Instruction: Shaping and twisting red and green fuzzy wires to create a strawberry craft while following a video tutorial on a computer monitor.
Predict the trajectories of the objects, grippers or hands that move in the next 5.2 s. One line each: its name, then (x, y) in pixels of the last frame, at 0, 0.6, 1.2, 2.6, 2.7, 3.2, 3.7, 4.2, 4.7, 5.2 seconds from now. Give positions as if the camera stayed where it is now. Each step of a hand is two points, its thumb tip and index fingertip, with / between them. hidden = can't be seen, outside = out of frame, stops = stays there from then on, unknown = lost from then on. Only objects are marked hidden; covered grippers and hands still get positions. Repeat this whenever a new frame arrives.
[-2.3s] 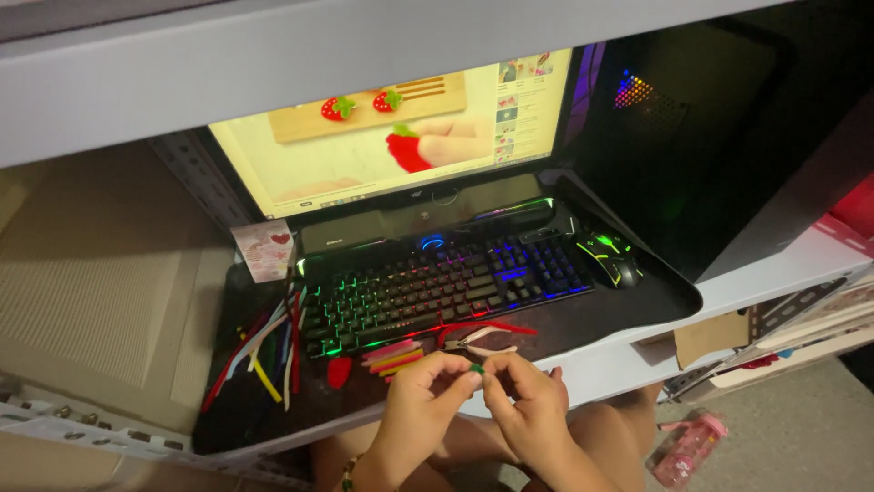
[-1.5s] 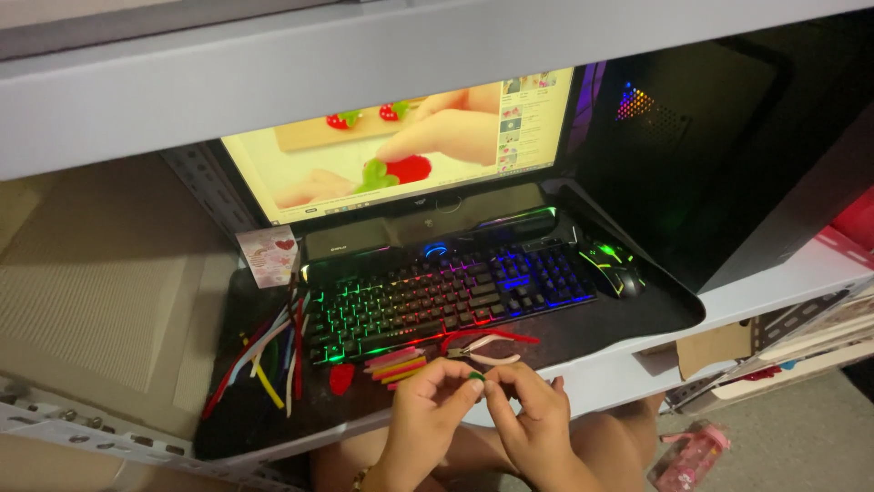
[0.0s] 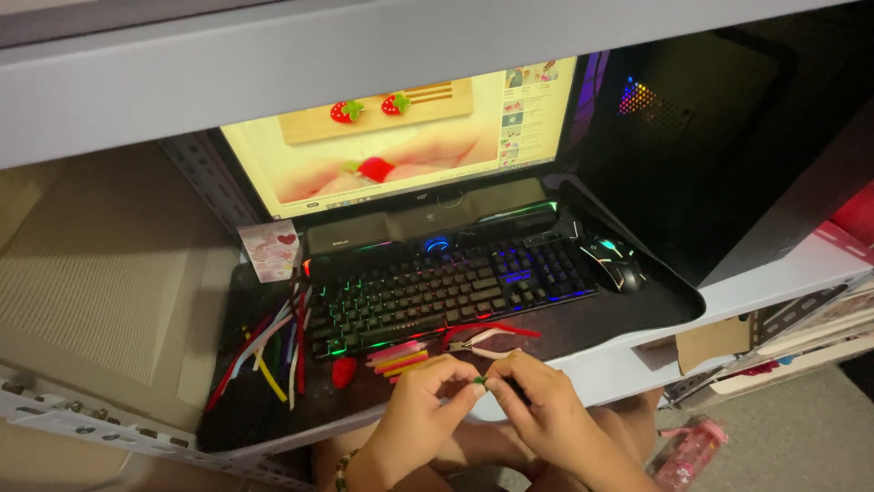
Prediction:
left hand: (476, 394)/(479, 389) (480, 393)/(485, 385) (480, 399)/(485, 391) (476, 390)/(476, 380) (475, 391)/(475, 379) (462, 375)/(478, 369) (472, 375)/(473, 369) (474, 383)/(474, 374) (473, 381)/(473, 374) (472, 381)/(475, 363)

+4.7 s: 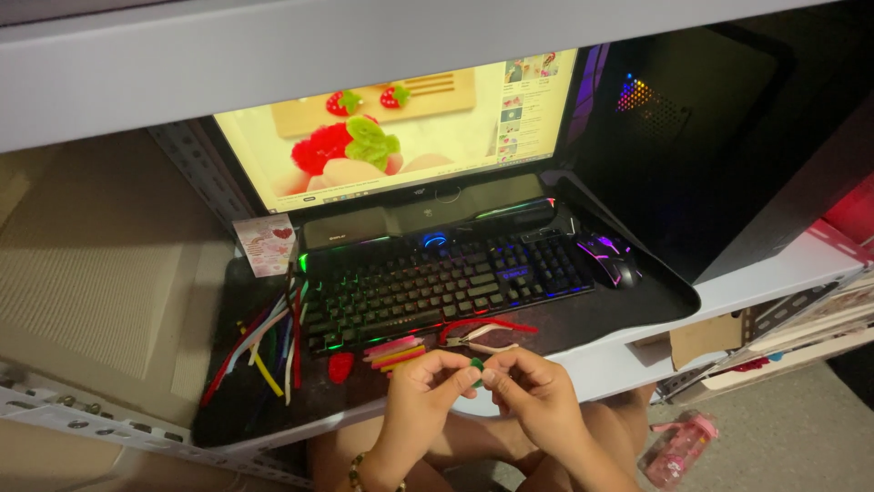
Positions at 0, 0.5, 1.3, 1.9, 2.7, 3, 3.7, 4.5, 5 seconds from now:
green fuzzy wire: (477, 365) (477, 366) (503, 396) (478, 366) (477, 366) (479, 371) (483, 380) (493, 388) (493, 388)
left hand: (472, 378)/(472, 370) (471, 377)/(475, 360) (470, 384)/(473, 360) (473, 382)/(474, 356) (475, 385)/(479, 363) (476, 385)/(481, 359) (475, 383)/(479, 372) (483, 391)/(487, 376) (485, 390)/(487, 374)

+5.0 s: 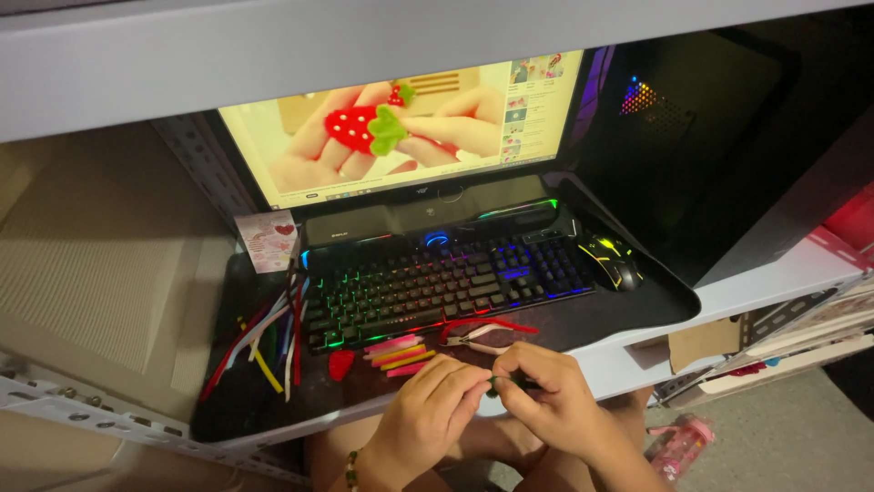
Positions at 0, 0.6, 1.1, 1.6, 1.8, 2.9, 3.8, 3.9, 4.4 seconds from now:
green fuzzy wire: (494, 387) (495, 389) (488, 375) (481, 359) (479, 352) (476, 358) (471, 360) (472, 360) (481, 362)
left hand: (486, 389)/(489, 373) (487, 391)/(492, 374) (480, 377)/(481, 369) (465, 352)/(480, 349) (477, 372)/(478, 337) (469, 369)/(475, 347) (474, 376)/(477, 346) (470, 372)/(473, 356) (450, 365)/(451, 351)
right hand: (503, 387)/(498, 383) (505, 391)/(500, 383) (494, 379)/(491, 375) (496, 363)/(492, 364) (494, 357)/(486, 358) (488, 368)/(480, 363) (483, 371)/(476, 369) (483, 372)/(478, 370) (514, 333)/(508, 327)

